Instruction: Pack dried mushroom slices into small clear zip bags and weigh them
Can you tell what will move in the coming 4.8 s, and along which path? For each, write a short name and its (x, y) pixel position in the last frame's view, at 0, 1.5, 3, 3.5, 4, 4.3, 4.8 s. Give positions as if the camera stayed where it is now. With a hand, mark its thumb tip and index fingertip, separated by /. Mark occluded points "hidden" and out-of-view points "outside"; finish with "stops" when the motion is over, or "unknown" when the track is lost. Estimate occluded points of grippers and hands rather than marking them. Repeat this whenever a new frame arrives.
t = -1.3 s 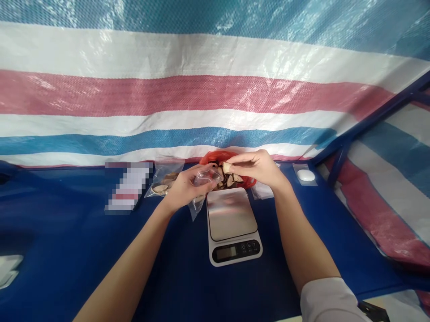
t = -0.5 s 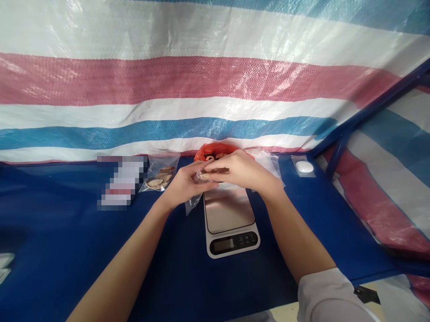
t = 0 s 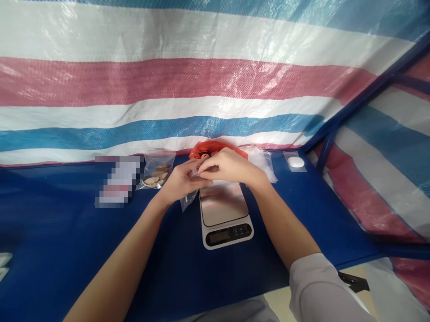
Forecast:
clear zip bag with mushroom slices: (191, 190) (225, 192) (226, 187) (226, 187) (226, 187) (226, 187) (230, 193)
left hand: (214, 184)/(214, 163) (212, 203)/(210, 183) (196, 202)/(194, 186) (196, 202)/(194, 185) (196, 202)/(196, 186) (195, 202)/(196, 187) (219, 204)/(222, 189)

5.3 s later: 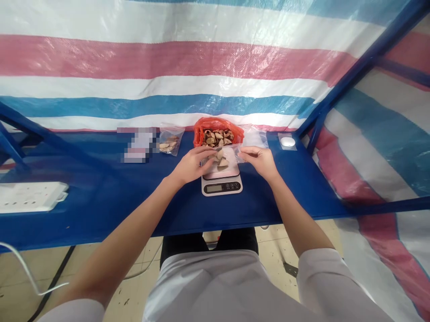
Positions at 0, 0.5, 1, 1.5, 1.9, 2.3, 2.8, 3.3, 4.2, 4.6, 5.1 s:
clear zip bag with mushroom slices: (222, 159) (219, 151) (220, 153) (217, 156) (216, 157) (216, 159) stops
left hand: (214, 159)/(218, 153) (223, 132)/(226, 134) (217, 135)/(218, 139) (212, 134)/(213, 137) (206, 138)/(206, 142) (205, 139)/(205, 143) (206, 140)/(205, 144) (207, 140)/(207, 144) (205, 140)/(205, 144) (207, 141)/(207, 144) (209, 142)/(208, 146)
right hand: (238, 155)/(238, 151) (229, 135)/(225, 131) (231, 130)/(230, 126) (227, 133)/(227, 135) (227, 137)/(226, 141) (227, 138)/(227, 143) (227, 138)/(226, 143) (227, 138)/(226, 141) (223, 139)/(222, 143) stops

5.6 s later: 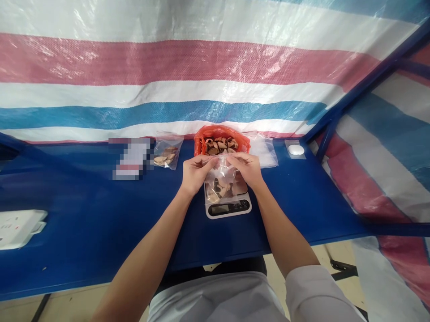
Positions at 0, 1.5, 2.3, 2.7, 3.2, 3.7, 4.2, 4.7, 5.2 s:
clear zip bag with mushroom slices: (221, 179) (222, 175) (222, 176) (222, 176) (222, 175) (222, 176) (221, 177) (221, 176) (209, 168)
left hand: (218, 159)/(216, 162) (223, 154)/(221, 156) (222, 155)/(221, 156) (222, 156)/(220, 160) (219, 154)/(218, 158) (220, 156)/(218, 158) (222, 157)/(220, 158) (217, 154)/(218, 158) (196, 146)/(200, 154)
right hand: (228, 159)/(225, 159) (227, 153)/(227, 155) (225, 154)/(226, 155) (224, 155)/(225, 156) (231, 153)/(230, 155) (229, 153)/(228, 158) (226, 155)/(226, 156) (225, 154)/(226, 155) (216, 152)/(213, 151)

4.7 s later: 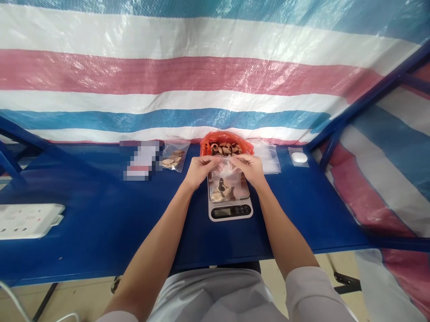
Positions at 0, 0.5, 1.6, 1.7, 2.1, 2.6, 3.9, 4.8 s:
clear zip bag with mushroom slices: (225, 180) (214, 172) (188, 156) (187, 156) (188, 156) (189, 155) stops
left hand: (222, 159)/(222, 162) (203, 150)/(206, 158) (176, 165)/(183, 160) (176, 164)/(183, 159) (175, 163)/(181, 156) (176, 161)/(182, 155) (204, 186)/(203, 171) (204, 186)/(203, 172)
right hand: (230, 159)/(230, 160) (221, 157)/(218, 156) (198, 150)/(194, 144) (190, 158)/(186, 154) (185, 163)/(184, 153) (186, 163)/(185, 152) (252, 177)/(250, 167) (257, 174)/(256, 165)

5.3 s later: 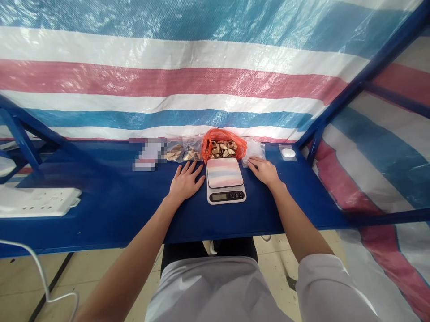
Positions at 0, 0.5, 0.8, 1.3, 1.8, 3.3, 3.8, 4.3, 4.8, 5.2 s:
empty clear zip bag: (255, 152) (253, 153) (252, 153) (254, 153) (254, 154) (254, 156) (223, 162) (215, 161) (203, 161) (196, 162)
left hand: (203, 176)/(203, 165) (201, 175)/(202, 168) (204, 172)/(204, 167) (202, 177)/(202, 169) (202, 176)/(201, 167) (200, 174)/(201, 169) (216, 149)/(220, 148) (208, 149)/(205, 148) (198, 147)/(194, 142) (198, 149)/(197, 144)
right hand: (249, 163)/(245, 162) (253, 156)/(251, 156) (252, 152)/(249, 152) (248, 163)/(243, 163) (250, 157)/(248, 153) (256, 146)/(253, 146) (228, 146)/(229, 147) (227, 142)/(220, 147) (211, 147)/(210, 147) (209, 143)/(209, 142)

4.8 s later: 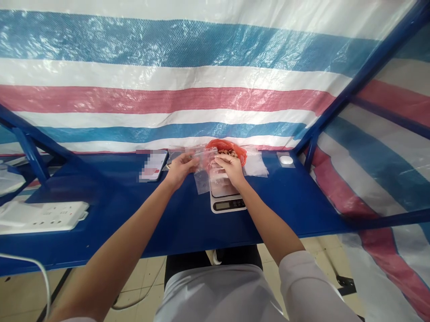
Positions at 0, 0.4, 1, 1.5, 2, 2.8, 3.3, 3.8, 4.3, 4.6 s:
empty clear zip bag: (208, 171) (201, 172) (202, 176) (202, 177) (205, 170) (212, 167) (209, 170) (211, 166) (211, 161) (211, 159)
left hand: (202, 158)/(198, 153) (203, 160)/(201, 155) (211, 158)/(211, 164) (212, 161)/(210, 166) (204, 166)/(199, 170) (219, 173)/(208, 147) (218, 169)/(213, 152) (216, 172)/(212, 152) (220, 165)/(213, 148) (221, 163)/(214, 147)

